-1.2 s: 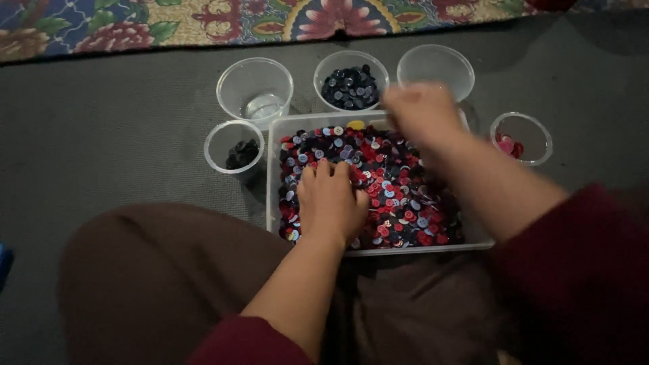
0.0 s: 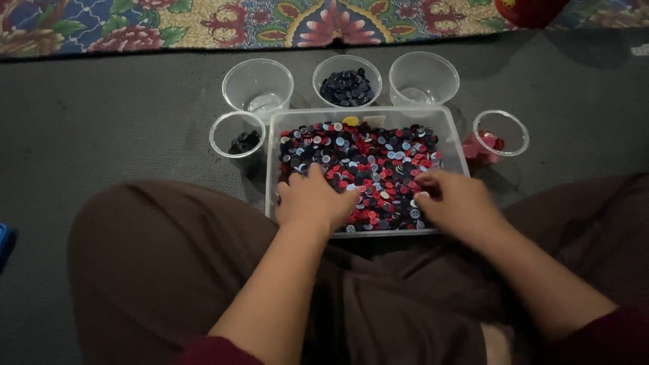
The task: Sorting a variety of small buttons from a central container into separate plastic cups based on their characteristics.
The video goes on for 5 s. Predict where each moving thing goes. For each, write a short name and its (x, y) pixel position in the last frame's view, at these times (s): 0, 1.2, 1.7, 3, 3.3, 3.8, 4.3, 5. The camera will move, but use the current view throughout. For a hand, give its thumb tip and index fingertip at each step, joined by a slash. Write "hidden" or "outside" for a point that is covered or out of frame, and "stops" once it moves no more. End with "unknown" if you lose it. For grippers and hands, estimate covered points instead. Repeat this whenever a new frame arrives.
small dark button: hidden hidden hidden hidden hidden hidden (366, 181) (364, 119)
left hand: (356, 189)/(318, 176) (397, 206)/(392, 194) (388, 189)/(386, 187) (384, 208)/(380, 196) (380, 200)/(380, 197) (375, 183)/(376, 189) (362, 179)/(360, 183) (360, 120)/(355, 124)
right hand: (422, 200)/(419, 185) (422, 165)/(420, 161) (395, 140)/(396, 151) (405, 152)/(402, 144) (413, 160)/(409, 150) (403, 99)/(403, 82) (396, 210)/(395, 198) (405, 194)/(402, 190)

